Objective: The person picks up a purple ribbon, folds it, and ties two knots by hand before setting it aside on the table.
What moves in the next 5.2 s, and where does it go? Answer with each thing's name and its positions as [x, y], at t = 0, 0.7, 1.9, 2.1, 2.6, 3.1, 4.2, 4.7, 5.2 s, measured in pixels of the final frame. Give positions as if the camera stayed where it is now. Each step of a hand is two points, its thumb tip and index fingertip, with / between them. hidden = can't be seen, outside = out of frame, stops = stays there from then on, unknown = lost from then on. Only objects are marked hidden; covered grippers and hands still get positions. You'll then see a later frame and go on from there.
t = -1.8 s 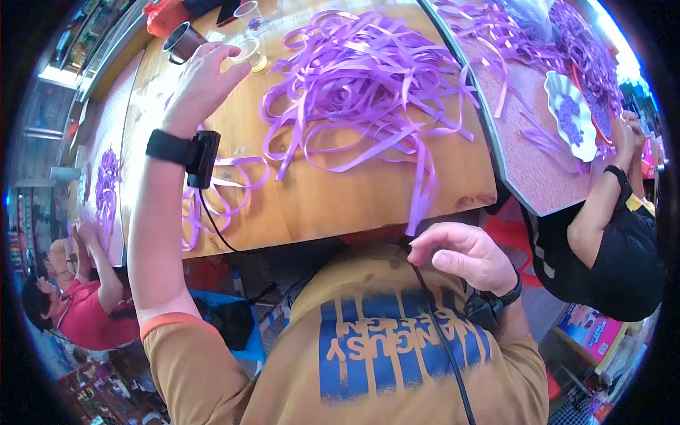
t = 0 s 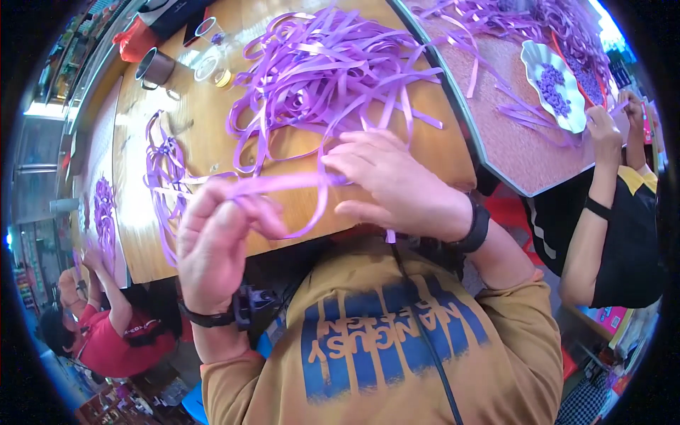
purple satin ribbon: [292, 182] [212, 280] [314, 215] [341, 217] [346, 225] [364, 257] [286, 230] [313, 211] [326, 200]
left hand: [237, 214]/[255, 217] [238, 326]/[248, 332] [157, 268]/[151, 260] [135, 272]/[145, 282] [124, 261]/[130, 261] [357, 297]/[362, 244] [254, 254]/[258, 250] [262, 259]/[264, 256] [282, 259]/[277, 246]
right hand: [344, 208]/[329, 163] [306, 239]/[276, 178] [508, 139]/[497, 135] [494, 139]/[471, 135] [487, 216]/[471, 183] [390, 266]/[393, 241] [333, 200]/[323, 183] [291, 261]/[274, 246] [294, 258]/[290, 250]

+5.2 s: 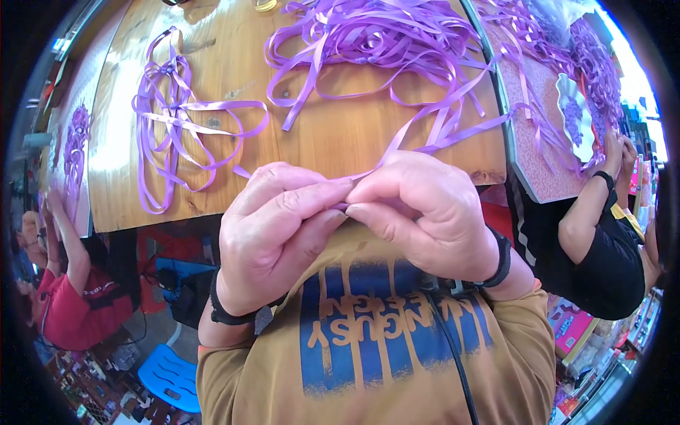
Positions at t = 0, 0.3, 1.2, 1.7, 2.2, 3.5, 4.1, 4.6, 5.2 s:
purple satin ribbon: [425, 150] [425, 151] [438, 145] [442, 146] [446, 143] [427, 149] stops
left hand: [338, 211]/[335, 194] [314, 232]/[314, 238] [356, 217]/[353, 208] [359, 198]/[366, 202] [366, 203]/[361, 196] [361, 208]/[354, 204] [343, 209]/[343, 205] [339, 207]/[356, 206] [351, 224]/[358, 230]
right hand: [358, 212]/[360, 200] [362, 207]/[360, 195] [378, 212]/[370, 195] [389, 215]/[377, 203] [392, 190]/[391, 180] [382, 220]/[389, 212] [393, 218]/[400, 212] [392, 230]/[399, 224] [402, 244]/[407, 236]

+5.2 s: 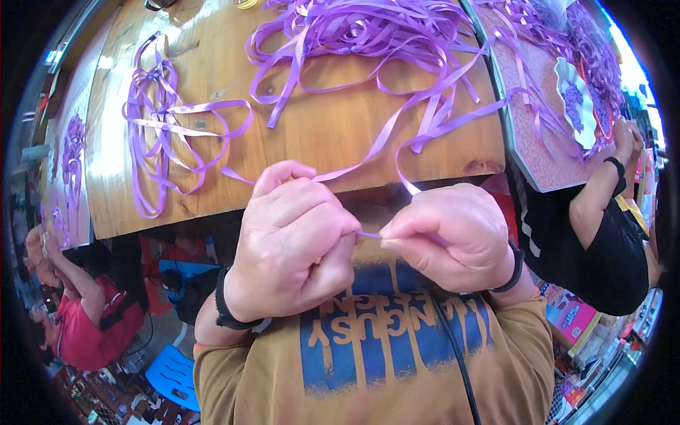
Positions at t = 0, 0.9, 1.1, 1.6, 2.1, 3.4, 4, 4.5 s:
purple satin ribbon: [412, 143] [471, 215] [429, 235] [407, 221] [326, 207] [367, 150] [387, 145] [398, 139]
small purple plastic clasp bead: hidden hidden hidden [246, 254] [340, 203] hidden hidden hidden
left hand: [336, 223]/[342, 228] [386, 238]/[389, 248] [266, 274]/[269, 268] [230, 255]/[230, 242] [240, 255]/[239, 245] [296, 227]/[295, 227] [319, 215]/[322, 193] [321, 183]/[325, 161]
right hand: [389, 243]/[394, 235] [618, 182]/[598, 169] [636, 160]/[628, 159] [634, 161]/[631, 164] [598, 82]/[600, 73] [328, 226]/[314, 203] [350, 215]/[348, 201] [352, 202]/[346, 188]

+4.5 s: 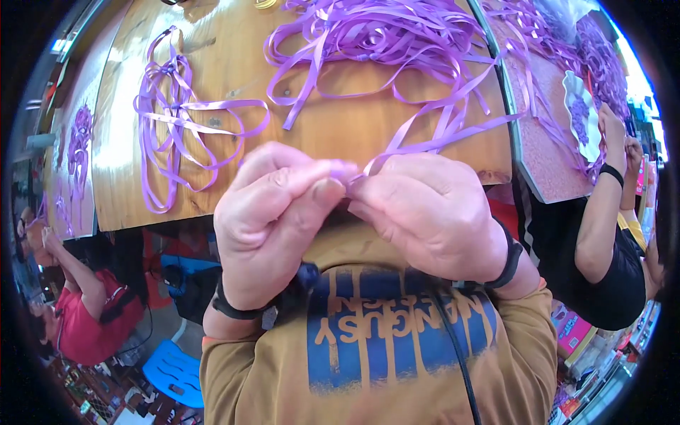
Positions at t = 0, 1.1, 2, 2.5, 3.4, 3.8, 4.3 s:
purple satin ribbon: [416, 148] [433, 146] [433, 147] [438, 145] [431, 145] stops
left hand: [342, 187]/[346, 165] [372, 219]/[369, 215] [371, 224]/[371, 210] [378, 206]/[375, 202] [358, 209]/[360, 203] [350, 213]/[353, 209] [336, 216]/[357, 199]
right hand: [368, 206]/[365, 193] [391, 223]/[387, 217] [402, 227]/[392, 218] [401, 201]/[397, 190] [393, 223]/[394, 209] [386, 220]/[387, 211] [384, 220]/[386, 213]

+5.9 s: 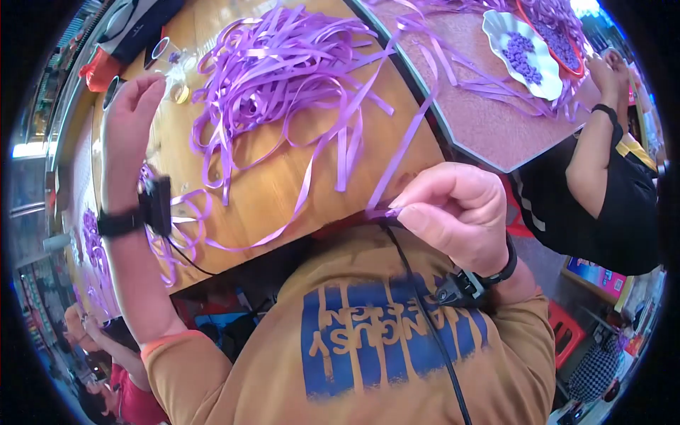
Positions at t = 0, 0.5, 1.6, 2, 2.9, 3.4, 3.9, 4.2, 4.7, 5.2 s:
purple satin ribbon: [398, 157] [366, 190] [266, 268] [252, 247] [246, 267] [244, 299] [262, 280] [255, 288] [254, 291] [240, 286]
small purple plastic clasp bead: hidden hidden hidden hidden hidden [231, 298] [255, 287] [250, 292] [250, 294] [226, 288]
small purple plastic clasp bead: hidden hidden [277, 266] hidden hidden [257, 282] [286, 268] [282, 274] [291, 278] [277, 273]
left hand: [163, 93]/[164, 91] [286, 252]/[279, 239] [281, 273]/[264, 250] [208, 274]/[205, 268] [150, 320]/[149, 312] [247, 299]/[225, 284] [246, 285]/[236, 278] [241, 286]/[233, 291] [244, 306]/[226, 290] [229, 301]/[239, 278]
right hand: [400, 215]/[396, 208] [354, 260]/[356, 255] [284, 271]/[292, 265] [361, 176]/[361, 194] [575, 75]/[572, 93] [234, 298]/[233, 286] [259, 294]/[255, 283] [249, 298]/[250, 288] [258, 305]/[249, 294] [246, 299]/[249, 297]

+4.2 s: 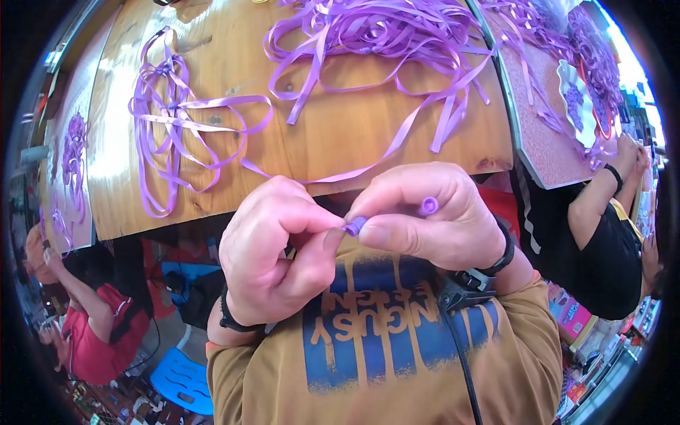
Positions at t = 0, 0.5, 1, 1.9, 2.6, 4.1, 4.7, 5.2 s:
purple satin ribbon: [367, 221] [367, 224] [342, 214] [266, 231] [373, 161] [447, 182] [452, 193] [367, 206]
small purple plastic clasp bead: [356, 225] [358, 227] [321, 213] [100, 258] hidden hidden hidden [382, 205]
small purple plastic clasp bead: [428, 206] [438, 212] [406, 206] hidden hidden [599, 154] [551, 165] [450, 189]
left hand: [328, 217]/[328, 220] [337, 245]/[326, 216] [326, 232]/[344, 202] [99, 260]/[97, 248] [105, 259]/[105, 255] [76, 273]/[74, 276] [73, 279]/[78, 289] [376, 215]/[377, 186]
right hand: [367, 231]/[354, 220] [369, 244]/[355, 227] [346, 235]/[340, 233] [551, 118]/[530, 99] [561, 110]/[540, 94] [599, 161]/[597, 158] [593, 149]/[593, 152] [480, 183]/[430, 207]

